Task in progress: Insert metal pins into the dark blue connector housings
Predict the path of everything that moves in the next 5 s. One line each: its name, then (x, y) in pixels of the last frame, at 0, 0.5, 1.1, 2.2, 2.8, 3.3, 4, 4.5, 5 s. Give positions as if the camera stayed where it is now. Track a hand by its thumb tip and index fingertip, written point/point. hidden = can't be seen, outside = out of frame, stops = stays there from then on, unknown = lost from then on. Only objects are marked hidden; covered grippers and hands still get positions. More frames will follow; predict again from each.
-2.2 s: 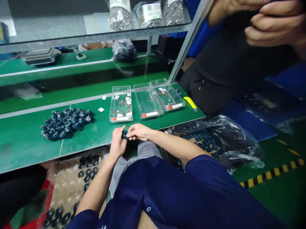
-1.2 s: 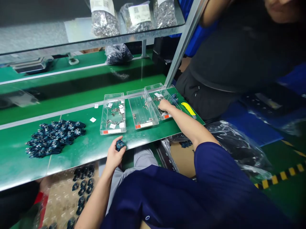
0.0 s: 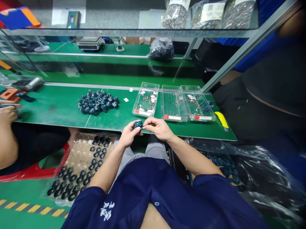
dark blue connector housing: (138, 125) (140, 126) (141, 127) (130, 126) (128, 120) (130, 121) (135, 121) stops
left hand: (140, 127)/(140, 121) (141, 129)/(143, 121) (143, 130)/(146, 123) (131, 126)/(133, 124) (135, 121)/(131, 117) (139, 122)/(133, 117) (144, 121)/(138, 117) (142, 124)/(138, 117) (141, 125)/(139, 118)
right hand: (144, 126)/(144, 127) (143, 125)/(143, 126) (144, 124)/(146, 127) (144, 108)/(144, 108) (141, 110)/(144, 112) (146, 113)/(149, 115) (147, 121)/(146, 120) (147, 121)/(146, 122) (143, 122)/(142, 124)

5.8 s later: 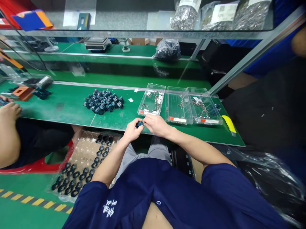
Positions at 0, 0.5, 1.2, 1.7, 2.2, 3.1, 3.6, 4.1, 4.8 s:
dark blue connector housing: (140, 124) (140, 125) (141, 125) (139, 123) (118, 120) hidden hidden hidden hidden
dark blue connector housing: hidden hidden hidden hidden hidden hidden hidden (206, 156) (154, 131)
left hand: (143, 126)/(144, 123) (143, 127)/(144, 124) (145, 128)/(145, 125) (142, 125)/(142, 122) (120, 122)/(120, 118) (88, 112)/(80, 106) (100, 145)/(97, 141) (123, 139)/(122, 137) (152, 135)/(154, 126)
right hand: (145, 122)/(145, 124) (146, 123)/(144, 125) (148, 124)/(146, 127) (144, 122)/(143, 124) (132, 123)/(132, 118) unknown

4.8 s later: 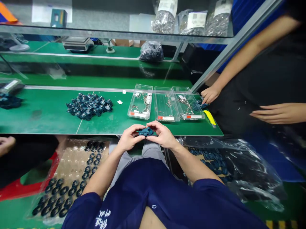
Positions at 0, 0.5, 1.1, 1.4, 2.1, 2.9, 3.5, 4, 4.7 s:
dark blue connector housing: (146, 132) (134, 130) (131, 128) (129, 129) (126, 134) (129, 134) (139, 133) (140, 129) (132, 125)
left hand: (145, 137)/(145, 128) (138, 133)/(136, 124) (136, 130)/(133, 123) (137, 129)/(133, 125) (134, 136)/(128, 129) (132, 137)/(134, 129) (141, 136)/(143, 128) (144, 132)/(141, 126) (136, 128)/(133, 121)
right hand: (148, 137)/(147, 125) (149, 121)/(148, 117) (162, 111)/(162, 112) (150, 122)/(151, 122) (138, 133)/(139, 133) (135, 134)/(134, 135) (139, 135)/(142, 132) (190, 107)/(189, 107) (159, 117)/(159, 118)

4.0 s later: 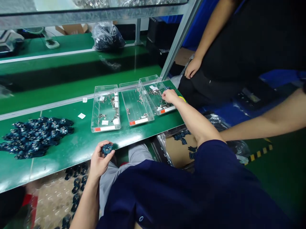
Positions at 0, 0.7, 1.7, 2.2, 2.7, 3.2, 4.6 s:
dark blue connector housing: (107, 149) (92, 152) (87, 168) (90, 167) (86, 163) (83, 161) (85, 164)
small metal pin: hidden (119, 139) (86, 171) hidden hidden hidden hidden
left hand: (114, 151)/(109, 143) (97, 156)/(94, 144) (87, 171)/(90, 156) (94, 170)/(94, 159) (90, 165)/(89, 154) (89, 162)/(84, 153) (91, 166)/(87, 154)
right hand: (162, 99)/(161, 98) (120, 135)/(123, 132) (85, 170)/(88, 169) (87, 166)/(91, 164) (99, 119)/(100, 121) (100, 118)/(102, 119) (89, 164)/(90, 165)

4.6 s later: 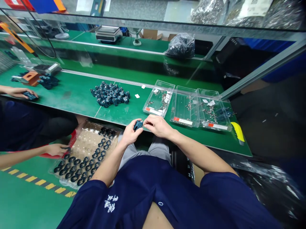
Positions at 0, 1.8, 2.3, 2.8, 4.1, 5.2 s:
dark blue connector housing: hidden hidden hidden (231, 169) (151, 124) (148, 124)
left hand: (142, 128)/(142, 120) (93, 110)/(84, 104) (109, 133)/(106, 129) (145, 130)/(145, 127) (158, 126)/(155, 122) (148, 127)/(151, 117)

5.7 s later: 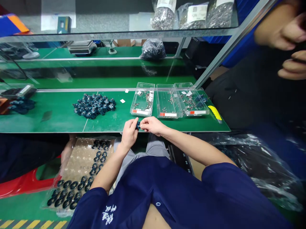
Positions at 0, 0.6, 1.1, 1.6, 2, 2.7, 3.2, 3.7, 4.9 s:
dark blue connector housing: (138, 125) (150, 119) (156, 117) (155, 123) (154, 123) (148, 120) (136, 120) (143, 122) (145, 122)
small metal pin: hidden hidden hidden hidden hidden (163, 113) (145, 123) (148, 122) hidden
left hand: (136, 128)/(139, 118) (147, 123)/(151, 114) (161, 121)/(156, 112) (159, 125)/(155, 118) (159, 126)/(155, 118) (156, 122)/(152, 116) (145, 121)/(140, 118) (145, 123)/(143, 120) (147, 122)/(147, 121)
right hand: (140, 127)/(142, 127) (150, 122)/(153, 120) (192, 104)/(190, 105) unknown

